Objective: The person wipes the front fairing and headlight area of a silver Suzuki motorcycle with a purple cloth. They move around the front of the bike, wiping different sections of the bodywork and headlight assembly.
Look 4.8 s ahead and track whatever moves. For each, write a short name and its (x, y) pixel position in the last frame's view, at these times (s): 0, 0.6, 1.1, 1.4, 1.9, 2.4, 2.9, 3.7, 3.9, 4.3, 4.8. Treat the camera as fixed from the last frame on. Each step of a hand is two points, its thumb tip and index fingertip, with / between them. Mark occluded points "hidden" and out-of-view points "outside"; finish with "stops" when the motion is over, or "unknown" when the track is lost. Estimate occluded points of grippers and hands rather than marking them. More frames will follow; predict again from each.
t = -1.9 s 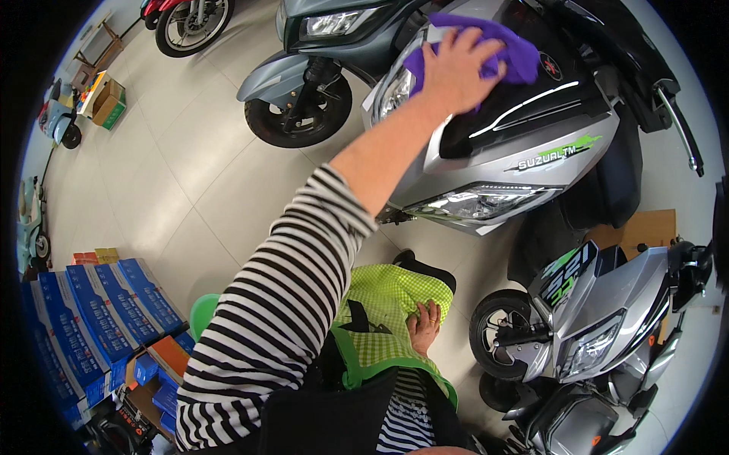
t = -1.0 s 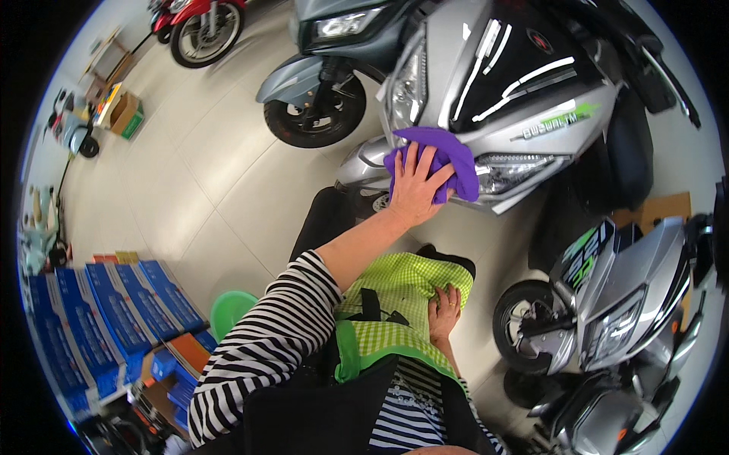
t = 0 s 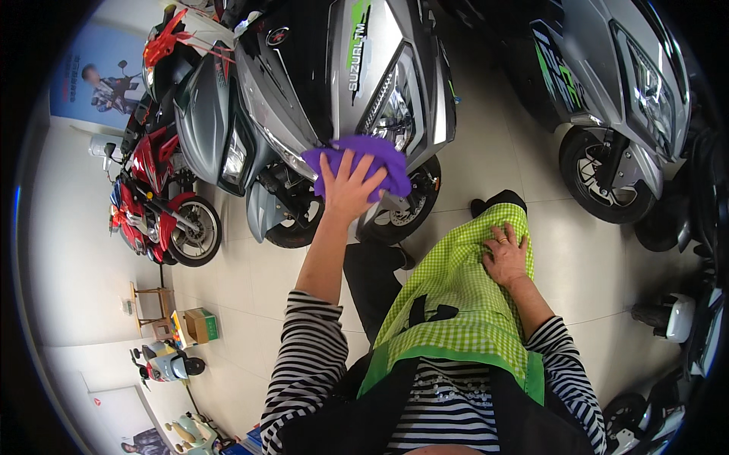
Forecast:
purple cloth: (360, 167) (372, 46) (398, 162) (371, 123) (285, 101) (371, 179) (434, 220) (317, 46) (285, 32) (249, 36) (266, 63)
left hand: (379, 184)/(384, 167) (413, 55)/(408, 25) (414, 182)/(432, 159) (380, 144)/(387, 120) (285, 94)/(262, 94) (392, 197)/(374, 182) (437, 226)/(415, 199) (394, 256)/(392, 248) (401, 246)/(401, 241) (407, 236)/(406, 229) (403, 233)/(400, 227)
right hand: (485, 258)/(485, 244) (480, 257)/(480, 245) (483, 257)/(482, 244) (484, 257)/(484, 244) (489, 255)/(488, 243) (490, 251)/(489, 239) (432, 238)/(433, 207) (313, 81)/(307, 46) (279, 65)/(270, 40) (250, 62)/(250, 48) (278, 88)/(281, 77)

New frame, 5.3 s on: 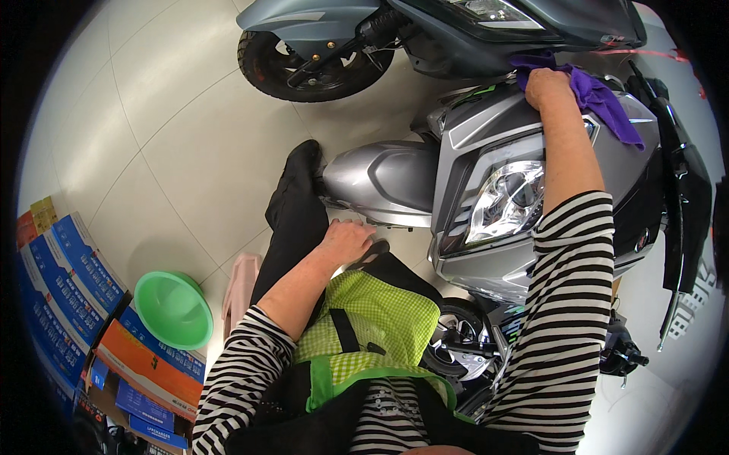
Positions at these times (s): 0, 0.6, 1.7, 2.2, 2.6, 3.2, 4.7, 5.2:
purple cloth: (581, 93) (544, 84) (449, 113) (420, 218) (461, 268) (410, 303) (564, 252) (577, 240)
left hand: (367, 243)/(371, 230) (371, 240)/(371, 228) (371, 234)/(373, 223) (359, 240)/(366, 234) (334, 249)/(337, 244) (350, 279)/(357, 261) (566, 268)/(595, 259) (588, 252)/(608, 244)
right hand: (533, 87)/(535, 83) (508, 93)/(508, 90) (442, 133)/(433, 125) (412, 254)/(408, 248) (460, 283)/(460, 272) (426, 306)/(422, 291) (387, 321)/(389, 317) (386, 315)/(386, 310)

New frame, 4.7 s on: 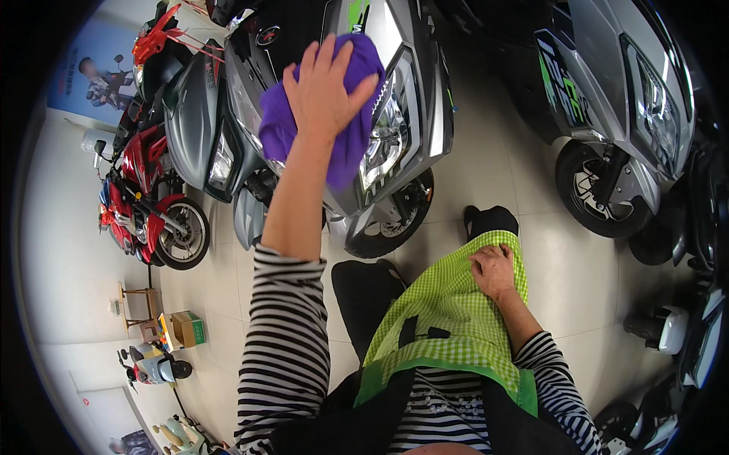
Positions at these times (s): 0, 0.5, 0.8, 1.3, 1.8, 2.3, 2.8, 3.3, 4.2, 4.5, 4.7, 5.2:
purple cloth: (322, 108) (317, 90) (322, 18) (366, 44) (385, 138) (387, 72) (407, 168) (357, 215) (412, 173) (392, 195) (367, 231) (333, 217)
left hand: (370, 77)/(347, 44) (350, 52)/(337, 27) outside (430, 28)/(415, 15) (435, 153)/(439, 126) (431, 56)/(425, 42) (446, 169)/(456, 147) (386, 222)/(389, 209) (429, 187)/(437, 171) (410, 207)/(415, 191) (387, 226)/(385, 211) (315, 223)/(301, 220)
right hand: (475, 265)/(473, 261) (466, 263)/(465, 260) (468, 260)/(466, 257) (468, 257)/(466, 254) (472, 259)/(470, 255) (470, 258)/(469, 255) (473, 258)/(470, 253) (477, 258)/(475, 254) (485, 256)/(483, 252) (493, 254)/(491, 251) (496, 254)/(493, 250) (489, 251)/(485, 248)

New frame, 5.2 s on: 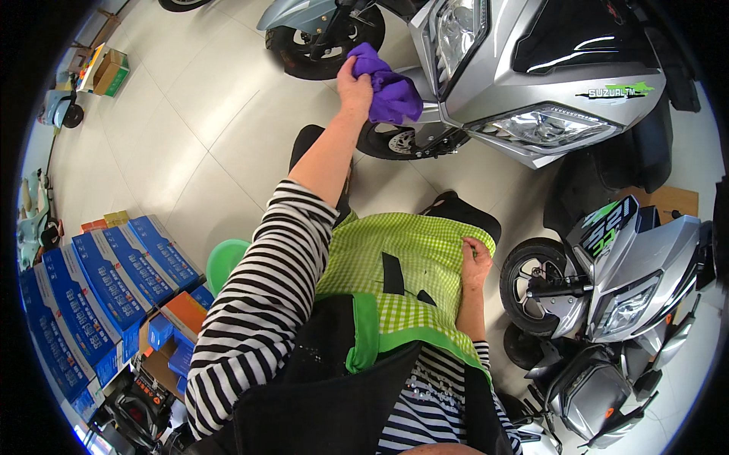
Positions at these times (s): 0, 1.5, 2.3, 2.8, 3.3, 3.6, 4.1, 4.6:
purple cloth: (385, 88) (390, 79) (361, 136) (372, 99) (365, 160) (386, 132) (439, 209) (599, 147)
left hand: (366, 75)/(355, 58) (398, 68)/(400, 52) (350, 119)/(342, 116) (406, 107)/(415, 88) (357, 131)/(356, 126) (367, 106)/(384, 104) (425, 222)/(446, 198) (336, 161)/(331, 135)
right hand: (465, 245)/(464, 241) (464, 238)/(463, 234) (462, 232)/(460, 228) (463, 231)/(460, 228) (459, 229)/(457, 226) (455, 228)/(453, 224) (446, 204)/(445, 188) (566, 125)/(602, 129)

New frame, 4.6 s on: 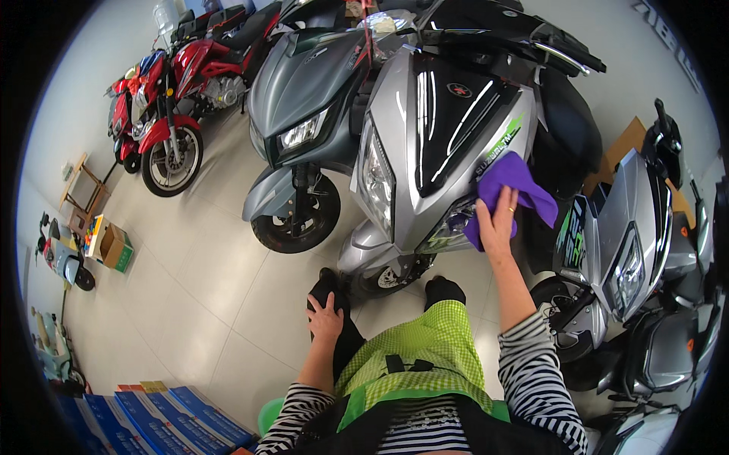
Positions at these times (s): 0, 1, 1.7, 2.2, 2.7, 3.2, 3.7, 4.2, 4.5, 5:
purple cloth: (510, 196) (414, 64) (381, 97) (363, 199) (399, 224) (412, 76) (385, 128) (409, 209) (397, 193) (402, 82)
left hand: (341, 312)/(329, 294) (342, 301)/(332, 291) stops
right hand: (477, 203)/(506, 180) (385, 80)/(383, 70) (371, 141)/(375, 135) (375, 227)/(363, 216) (412, 247)/(393, 237) (396, 86)/(392, 70) (370, 154)/(364, 143) (407, 248)/(394, 243) (393, 235)/(382, 225) (374, 99)/(373, 84)

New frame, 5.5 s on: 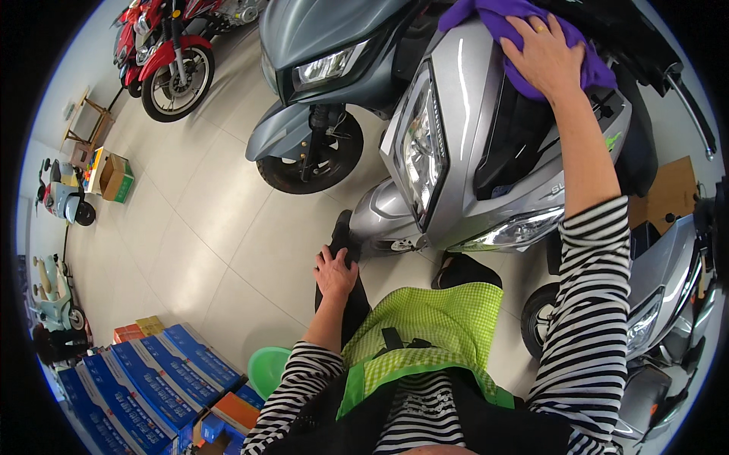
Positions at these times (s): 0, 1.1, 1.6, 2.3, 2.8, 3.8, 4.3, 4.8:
purple cloth: (535, 43) (491, 341) (425, 415) (414, 415) (465, 411) (506, 382) (549, 339) (551, 342)
pink plastic stool: hidden hidden hidden (435, 382) (466, 383) (513, 365) hidden hidden
left hand: (353, 266)/(344, 250) (325, 271)/(322, 259) (333, 325)/(329, 318) (332, 322)/(329, 308) (316, 325)/(314, 312) (374, 331)/(369, 329) (457, 338)/(452, 322) (472, 335)/(471, 322)
right hand: (509, 42)/(516, 19) (486, 346)/(485, 338) (410, 402)/(412, 387) (409, 391)/(410, 378) (445, 385)/(440, 377) (493, 358)/(489, 357) (532, 356)/(540, 337) (538, 354)/(542, 342)

